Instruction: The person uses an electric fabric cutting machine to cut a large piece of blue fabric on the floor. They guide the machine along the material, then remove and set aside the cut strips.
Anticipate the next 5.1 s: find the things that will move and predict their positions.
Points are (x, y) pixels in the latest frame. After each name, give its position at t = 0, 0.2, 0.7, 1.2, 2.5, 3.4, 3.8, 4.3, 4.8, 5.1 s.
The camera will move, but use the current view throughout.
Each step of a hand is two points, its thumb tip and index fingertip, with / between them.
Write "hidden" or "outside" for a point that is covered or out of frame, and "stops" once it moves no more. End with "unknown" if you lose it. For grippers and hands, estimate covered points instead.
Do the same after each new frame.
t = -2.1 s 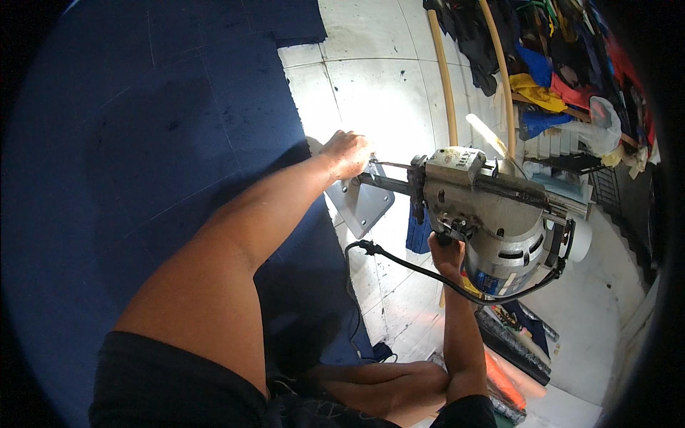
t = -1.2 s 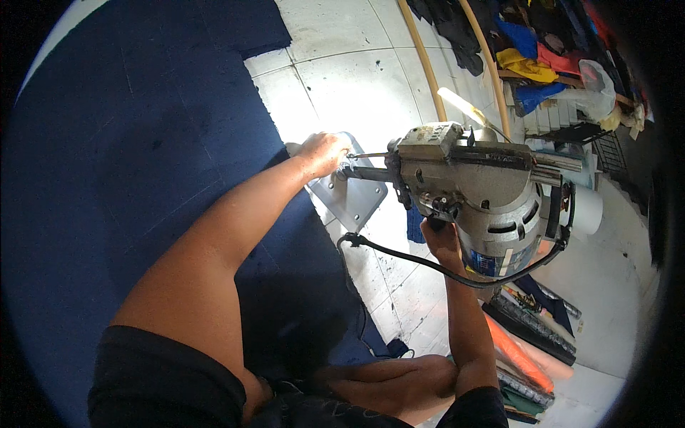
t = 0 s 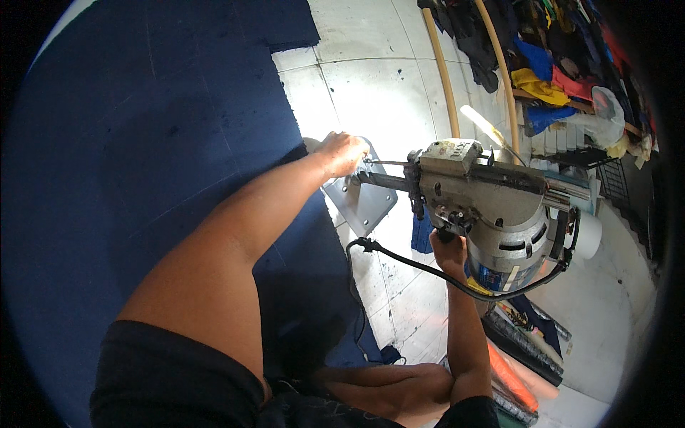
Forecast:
left hand: (359, 156)/(360, 156) (363, 155)/(362, 154) (356, 153)/(358, 153) (356, 152)/(357, 152) (356, 152)/(358, 152) (348, 151)/(352, 152) (342, 151)/(348, 148) stops
right hand: (460, 229)/(452, 221) (454, 230)/(447, 226) (452, 225)/(445, 226) (451, 226)/(444, 228) (437, 229)/(438, 223) (431, 230)/(433, 228) (447, 230)/(441, 226) (450, 227)/(443, 226) (436, 232)/(434, 230) (443, 227)/(437, 228)

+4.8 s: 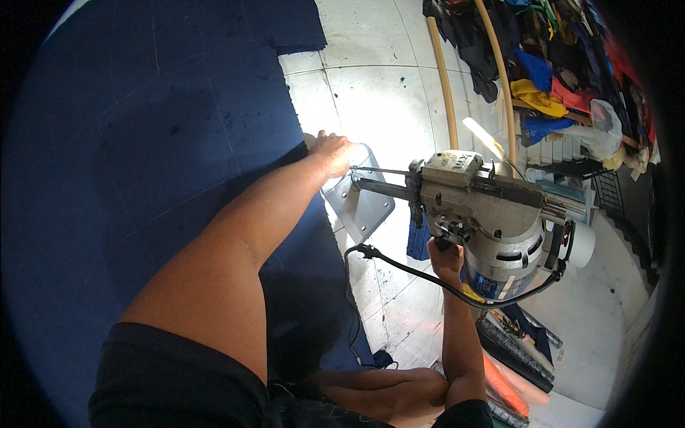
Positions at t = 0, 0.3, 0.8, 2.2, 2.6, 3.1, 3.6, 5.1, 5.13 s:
electric fabric cutting machine with lamp: (476, 214) (474, 212) (476, 212) (488, 223) (489, 223) (488, 222) (480, 210) (474, 205) (475, 205)
left hand: (345, 160)/(348, 158) (341, 158)/(345, 155) (342, 159)/(346, 153) (417, 180)/(414, 169) (420, 181)/(419, 170) (419, 178)/(417, 171) (411, 166)/(411, 160) (409, 165)/(404, 150) (409, 165)/(404, 150)
right hand: (432, 240)/(430, 237) (439, 234)/(433, 235) (436, 237)/(433, 237) (436, 243)/(444, 242) (437, 242)/(443, 243) (438, 242)/(444, 239) (425, 233)/(430, 233) stops

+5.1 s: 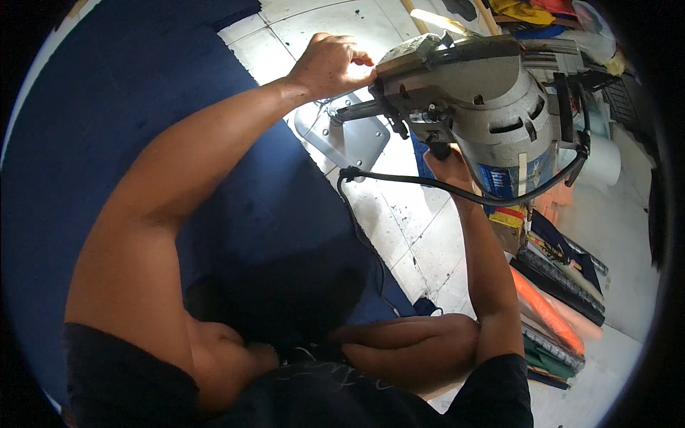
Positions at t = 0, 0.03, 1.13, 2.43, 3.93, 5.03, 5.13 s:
left hand: (376, 74)/(369, 63) (376, 74)/(369, 64) (315, 104)/(324, 97) (317, 102)/(324, 93) (318, 99)/(324, 99) (318, 99)/(324, 94) (317, 98)/(323, 94)

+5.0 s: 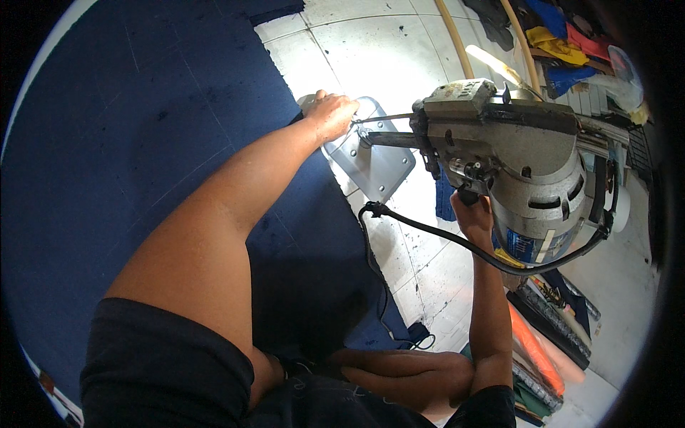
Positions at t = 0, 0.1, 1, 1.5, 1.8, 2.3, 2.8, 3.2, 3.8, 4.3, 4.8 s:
electric fabric cutting machine with lamp: (500, 158) (499, 157) (496, 156) (501, 159) (500, 158) (511, 169) (528, 187) (514, 179) (506, 162) (501, 157) (494, 153)
left hand: (346, 117)/(352, 113) (345, 116)/(351, 112) (347, 117)/(350, 116) (349, 117)/(353, 116) (342, 113)/(350, 115) (342, 111)/(350, 114) (349, 116)/(358, 116) (374, 104)/(369, 98) (427, 121)/(410, 118) (419, 119)/(406, 118) (417, 115)/(408, 115)
right hand: (459, 191)/(459, 198) (461, 190)/(459, 197) (455, 192)/(457, 201) (458, 192)/(460, 198) (456, 193)/(456, 198) (457, 198)/(465, 190) (464, 209)/(469, 199) (456, 202)/(460, 190) (479, 185)/(479, 177) (473, 186)/(472, 183) (458, 190)/(460, 189)

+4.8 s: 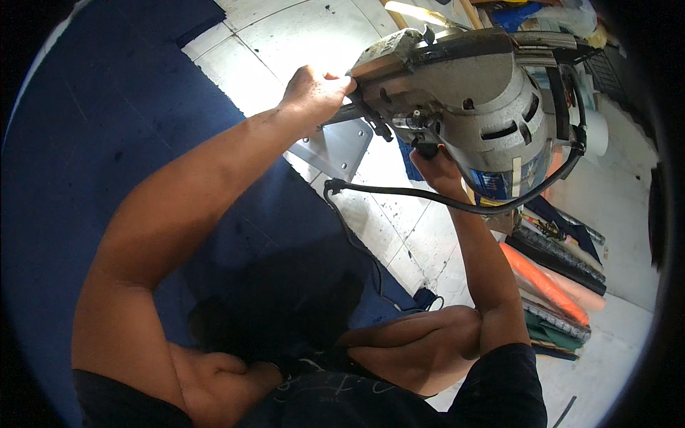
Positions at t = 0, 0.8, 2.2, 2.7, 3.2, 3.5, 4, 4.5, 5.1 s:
electric fabric cutting machine with lamp: (447, 102) (439, 91) (433, 93) (410, 73) (418, 77) (428, 87) (444, 99) (452, 97) (447, 96)
left hand: (354, 84)/(346, 87) (349, 85)/(338, 90) (307, 192)/(302, 194) (400, 230)/(387, 226) (269, 240)/(261, 229) (367, 8)/outside (388, 9)/outside outside (386, 1)/outside
right hand: (422, 148)/(424, 146) (408, 154)/(417, 129) (409, 150)/(412, 131) (387, 140)/(392, 124) (400, 146)/(402, 134) (410, 143)/(412, 135) (407, 155)/(411, 144) (407, 151)/(416, 130) (410, 147)/(419, 134)

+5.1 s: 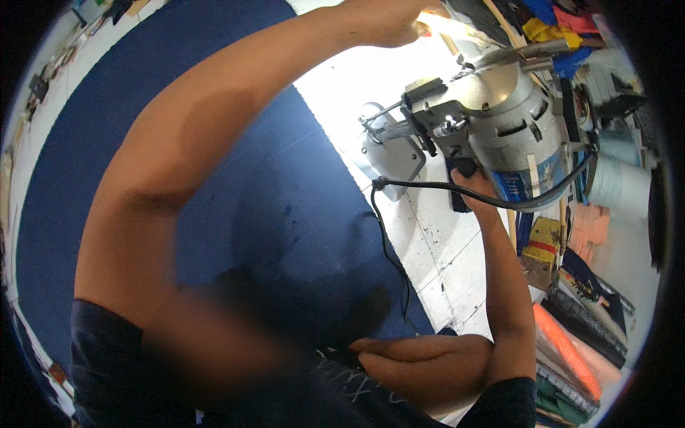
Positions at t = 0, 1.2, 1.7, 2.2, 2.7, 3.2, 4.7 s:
electric fabric cutting machine with lamp: (484, 120) (512, 144) (520, 147) (522, 147) (524, 145) (524, 142) (516, 142)
left hand: (427, 31)/(445, 22) (354, 128)/(361, 118) (358, 117)/(359, 115) (351, 116)/(357, 116) (361, 117)/(360, 117) (358, 115)/(360, 115) (357, 114)/(357, 112)
right hand: (453, 170)/(464, 161) (463, 184)/(468, 172) (464, 184)/(474, 172) (463, 186)/(475, 173) (464, 187)/(473, 172) (466, 183)/(473, 172) (459, 182)/(471, 170)

